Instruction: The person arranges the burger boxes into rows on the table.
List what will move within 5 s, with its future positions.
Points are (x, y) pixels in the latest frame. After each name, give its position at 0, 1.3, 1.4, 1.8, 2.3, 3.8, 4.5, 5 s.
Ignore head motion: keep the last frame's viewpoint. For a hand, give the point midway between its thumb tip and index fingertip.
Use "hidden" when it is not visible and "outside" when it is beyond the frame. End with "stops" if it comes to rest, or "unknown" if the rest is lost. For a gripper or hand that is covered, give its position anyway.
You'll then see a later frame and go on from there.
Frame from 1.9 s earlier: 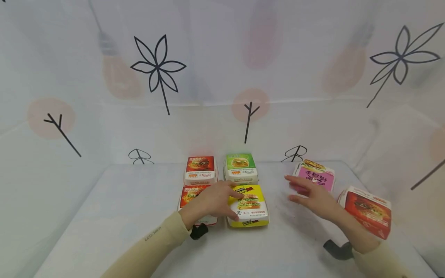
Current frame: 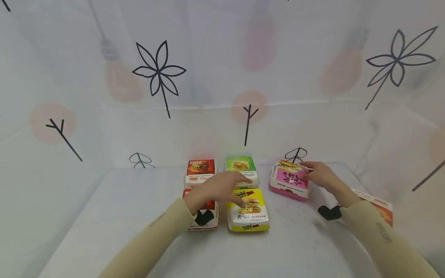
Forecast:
pink burger box: (291, 179) (287, 179) (288, 179) (288, 181) (290, 178) (285, 173) stops
left hand: (256, 195) (285, 178) (285, 178) (287, 177) (289, 186) (290, 181) stops
right hand: (307, 171) (305, 171) (305, 171) (299, 175) (298, 174) (297, 176) (367, 185) unknown

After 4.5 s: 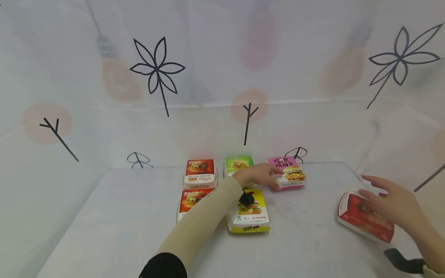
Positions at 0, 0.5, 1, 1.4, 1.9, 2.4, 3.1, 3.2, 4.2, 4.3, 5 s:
red burger box: (366, 216) (366, 216) (348, 214) (334, 213) (312, 212) (303, 210) (304, 210) stops
left hand: (290, 181) (289, 182) (290, 182) (291, 183) (292, 183) (292, 181) (302, 213) (302, 213) (303, 206) stops

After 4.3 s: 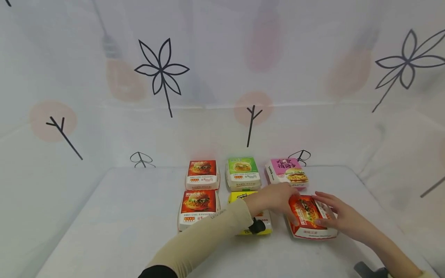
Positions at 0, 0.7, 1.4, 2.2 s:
left hand: (307, 211) (306, 208) (303, 206) (304, 203)

